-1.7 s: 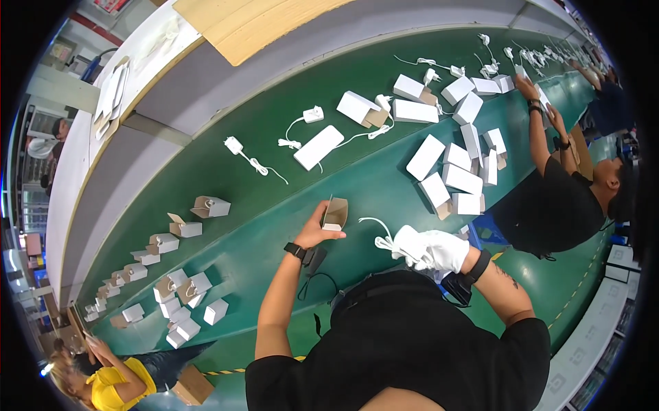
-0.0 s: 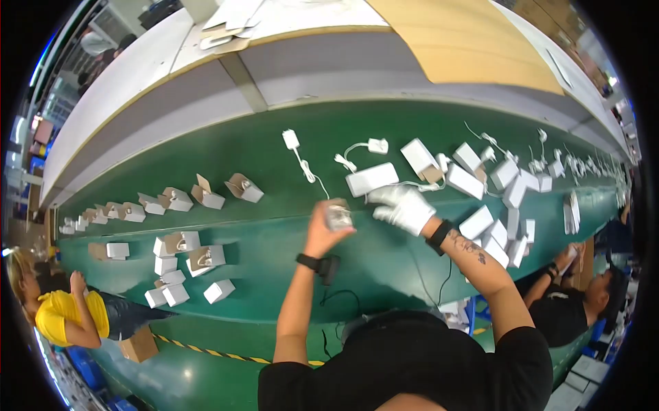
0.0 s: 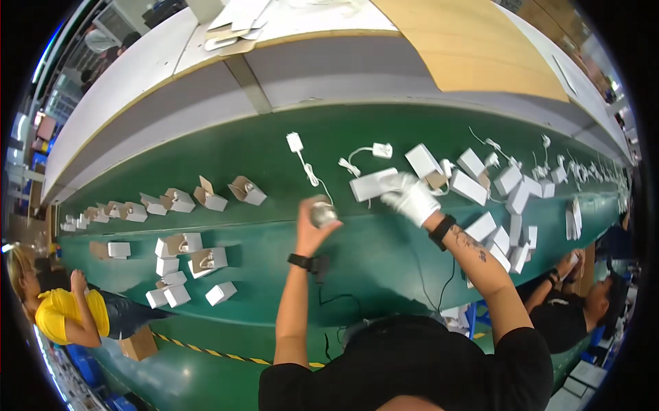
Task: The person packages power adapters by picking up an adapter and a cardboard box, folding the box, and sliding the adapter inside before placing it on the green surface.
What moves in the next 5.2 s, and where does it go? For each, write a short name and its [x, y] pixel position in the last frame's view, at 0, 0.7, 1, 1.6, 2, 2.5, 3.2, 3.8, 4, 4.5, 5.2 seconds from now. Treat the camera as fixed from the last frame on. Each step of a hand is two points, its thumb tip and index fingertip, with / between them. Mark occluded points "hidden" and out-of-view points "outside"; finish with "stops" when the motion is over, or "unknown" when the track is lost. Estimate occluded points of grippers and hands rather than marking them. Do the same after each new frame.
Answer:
white power adapter with cord: [324, 214] [250, 197] [250, 197] [250, 197] [250, 197] hidden hidden hidden hidden hidden hidden
small white cardboard box: [324, 214] [226, 195] stops
white power adapter with cord: [295, 142] [261, 156] [329, 184] [395, 225] [405, 215] [378, 222] [258, 198] [258, 198] [258, 198] [258, 198] hidden
small white cardboard box: [374, 184] [374, 184] [374, 184] [340, 190] [357, 208] [378, 217] [255, 197] stops
white power adapter with cord: [382, 150] [382, 150] [382, 150] [382, 150] [382, 150] [382, 150] [313, 173] [396, 234] [408, 223] [435, 229] [409, 223]
small white cardboard box: [425, 165] [425, 165] [425, 165] [425, 165] [425, 165] [425, 165] [425, 165] [425, 165] [425, 165] [347, 194] [379, 226]
left hand: [339, 226]/[321, 201] [293, 255]/[277, 245] [305, 213]/[325, 205] [358, 202]/[345, 179] [360, 226]/[359, 190] [376, 240]/[370, 202] [298, 227]/[303, 220] [377, 201]/[400, 205] [386, 200]/[394, 195] [336, 183]/[350, 171] [380, 238]/[385, 210]
right hand: [383, 199]/[383, 185] [262, 159]/[263, 154] [329, 188]/[317, 182] [392, 230]/[387, 221] [416, 224]/[401, 208] [379, 228]/[377, 218] [308, 177]/[319, 170] [394, 234]/[390, 221] [410, 230]/[400, 217] [427, 241]/[422, 225] [400, 233]/[399, 227]

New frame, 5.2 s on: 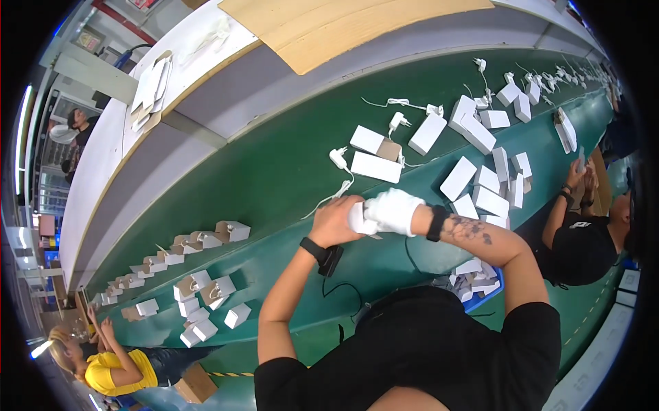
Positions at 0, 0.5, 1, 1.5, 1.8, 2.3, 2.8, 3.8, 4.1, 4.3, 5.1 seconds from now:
white power adapter with cord: [371, 215] [357, 215] [338, 213] [255, 215] [246, 212] stops
small white cardboard box: [357, 218] [352, 217] [337, 217] [256, 211] [249, 211] stops
white power adapter with cord: [338, 157] [338, 157] [338, 157] [321, 172] [321, 179] [364, 228] [392, 215] [387, 206] [412, 199] [423, 210] [356, 247]
small white cardboard box: [376, 167] [376, 167] [376, 167] [376, 167] [376, 167] [376, 167] [343, 187] [333, 190] [336, 198] [337, 190] [349, 238]
left hand: [361, 230]/[358, 201] [370, 232]/[356, 200] [368, 222]/[347, 196] [284, 215]/[264, 210] [300, 232]/[295, 229] [337, 208]/[362, 198] [347, 201]/[347, 182] [373, 204]/[383, 200] [332, 211]/[332, 185] [335, 212]/[328, 186] [370, 256]/[364, 214]
right hand: [377, 221]/[376, 215] [367, 217]/[369, 212] [365, 215]/[363, 213] [321, 181]/[333, 172] [328, 191]/[331, 178] [367, 236]/[364, 223] [397, 220]/[381, 218] [396, 213]/[379, 210] [412, 213]/[408, 199] [422, 224]/[419, 206] [375, 240]/[376, 229]

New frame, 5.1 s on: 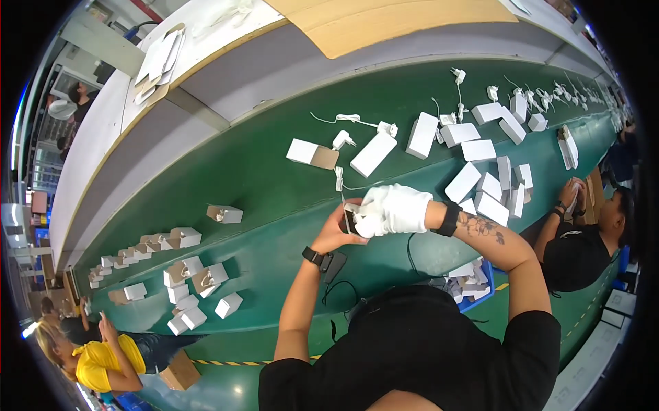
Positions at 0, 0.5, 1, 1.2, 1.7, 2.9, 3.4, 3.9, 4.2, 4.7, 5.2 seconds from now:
white power adapter with cord: [367, 219] [299, 207] [261, 200] [249, 204] [204, 220] stops
small white cardboard box: [351, 219] [351, 219] [260, 200] [251, 205] [185, 227] stops
white power adapter with cord: [342, 139] [342, 139] [318, 146] [329, 144] [372, 185] [397, 185] [369, 210] [353, 209] [360, 210] [360, 225] [339, 229]
small white cardboard box: [311, 154] [311, 154] [311, 154] [311, 154] [311, 154] [328, 179] [350, 213] [330, 215] [324, 212] [324, 228] [321, 235]
left hand: [366, 242]/[362, 201] [366, 243]/[360, 203] [280, 205]/[258, 192] [269, 208]/[241, 196] [342, 199]/[368, 198] [333, 201]/[323, 168] [353, 227]/[351, 195] [344, 228]/[335, 198] [325, 217]/[323, 194] [325, 226]/[325, 206] [345, 241]/[334, 212]
right hand: [375, 224]/[375, 214] [368, 223]/[367, 214] [313, 151]/[320, 146] [321, 147]/[332, 138] [373, 184]/[371, 167] [411, 192]/[383, 191] [377, 222]/[370, 200] [362, 219]/[358, 204] [371, 210]/[365, 206] [372, 222]/[366, 218] [344, 234]/[340, 226]

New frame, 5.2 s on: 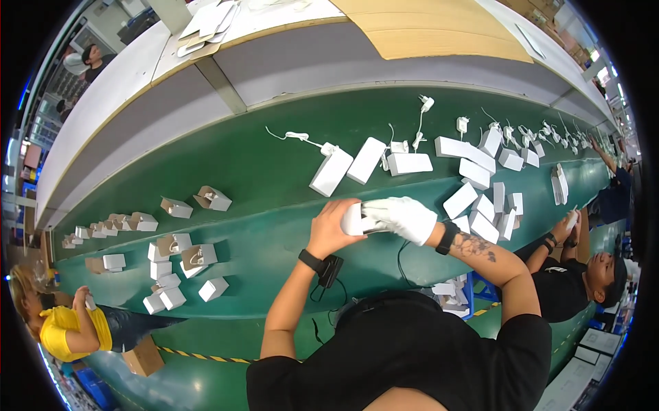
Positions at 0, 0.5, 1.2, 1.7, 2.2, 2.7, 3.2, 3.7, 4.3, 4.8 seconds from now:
white power adapter with cord: [367, 218] [257, 188] hidden hidden hidden hidden hidden hidden hidden hidden
small white cardboard box: [355, 219] [252, 182] [246, 183] stops
white power adapter with cord: [328, 150] [310, 137] [348, 100] [425, 153] [409, 217] [406, 183] [393, 183] [407, 198] [260, 171] [236, 180]
small white cardboard box: [331, 172] [331, 172] [331, 172] [331, 172] [331, 172] [309, 171] [338, 190] [385, 206] [260, 173] [236, 179]
white power adapter with cord: [426, 104] [426, 104] [426, 104] [426, 104] [426, 104] [426, 104] [426, 104] [426, 104] [382, 97] [366, 102]
left hand: [364, 233]/[359, 203] [272, 192]/[246, 182] [333, 181]/[318, 160] [357, 166]/[371, 163] [356, 192]/[371, 193] [313, 185]/[288, 165] [336, 217]/[334, 179] [386, 238]/[378, 199] [272, 191]/[250, 179] [315, 193]/[331, 193]
right hand: [370, 224]/[366, 216] [321, 147]/[319, 146] [343, 128]/[340, 118] [428, 164]/[402, 158] [393, 214]/[384, 212] [395, 200]/[394, 192] [387, 201]/[378, 200] [393, 216]/[390, 211] [384, 106]/[393, 108] [369, 107]/[366, 101]

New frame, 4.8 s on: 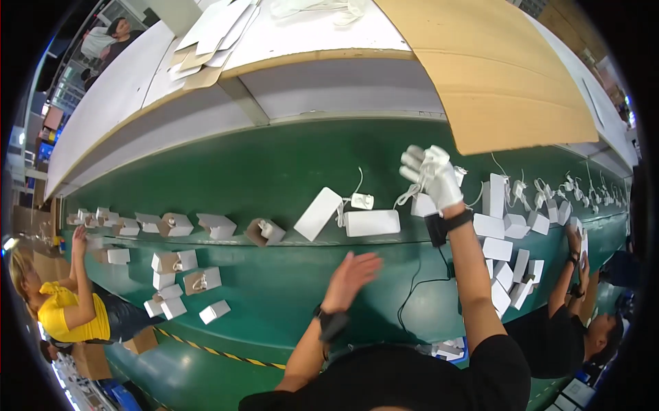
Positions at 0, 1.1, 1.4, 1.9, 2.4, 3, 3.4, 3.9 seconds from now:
white power adapter with cord: [433, 162] [417, 272] [415, 288] [400, 300] [379, 281] [296, 248] stops
small white cardboard box: [318, 214] [318, 214] [336, 234] [374, 276] [364, 271] [297, 249] stops
white power adapter with cord: [361, 201] [361, 201] [361, 201] [361, 201] [361, 201] [345, 203] [392, 261] [403, 276]
left hand: [352, 251]/[370, 251] [363, 234]/[338, 209] [343, 251]/[333, 214] [377, 291]/[376, 251] [379, 273]/[367, 237] [304, 241]/[274, 230] [361, 251]/[384, 242] [383, 245]/[380, 218]
right hand: [432, 160]/[430, 149] [412, 258]/[403, 243] [420, 271]/[401, 257] [397, 275]/[397, 264] [380, 263]/[378, 257] [346, 207]/[352, 199] [376, 269]/[381, 254] [392, 272]/[389, 258]

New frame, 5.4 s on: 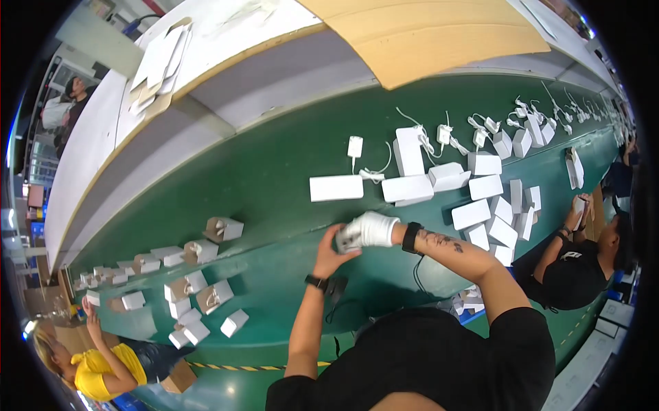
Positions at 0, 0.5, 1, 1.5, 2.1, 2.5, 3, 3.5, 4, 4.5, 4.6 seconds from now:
white power adapter with cord: [348, 238] [284, 202] stops
small white cardboard box: [346, 240] [284, 206] stops
white power adapter with cord: [355, 147] [400, 138] [427, 221] [422, 210] [434, 218] [425, 223] [321, 201] [319, 206] [312, 205] stops
small white cardboard box: [337, 187] [337, 187] [337, 187] [337, 187] [389, 222] [407, 225] [318, 201] [318, 209] stops
small white cardboard box: [407, 189] [407, 189] [407, 189] [407, 189] [407, 189] [407, 189] [394, 192] [437, 221] stops
white power adapter with cord: [422, 139] [422, 139] [422, 139] [422, 139] [422, 139] [422, 139] [422, 139] [389, 143] [420, 132] [444, 194] [439, 205]
left hand: [353, 253]/[339, 228] [290, 232]/[255, 224] [347, 197]/[369, 187] [360, 203]/[340, 172] [377, 250]/[379, 205] [400, 250]/[388, 210] [321, 210]/[304, 197] [322, 219]/[276, 200] [329, 245]/[301, 226] [390, 175]/[418, 169] [391, 174]/[419, 168]
right hand: [352, 222]/[355, 219] [362, 150]/[360, 140] [388, 222]/[393, 201] [396, 221]/[386, 207] [403, 226]/[390, 217] [404, 233]/[398, 228] [358, 203]/[357, 198] [382, 154]/[389, 150] [421, 136]/[412, 125] [452, 199]/[435, 186] [441, 208]/[430, 192]

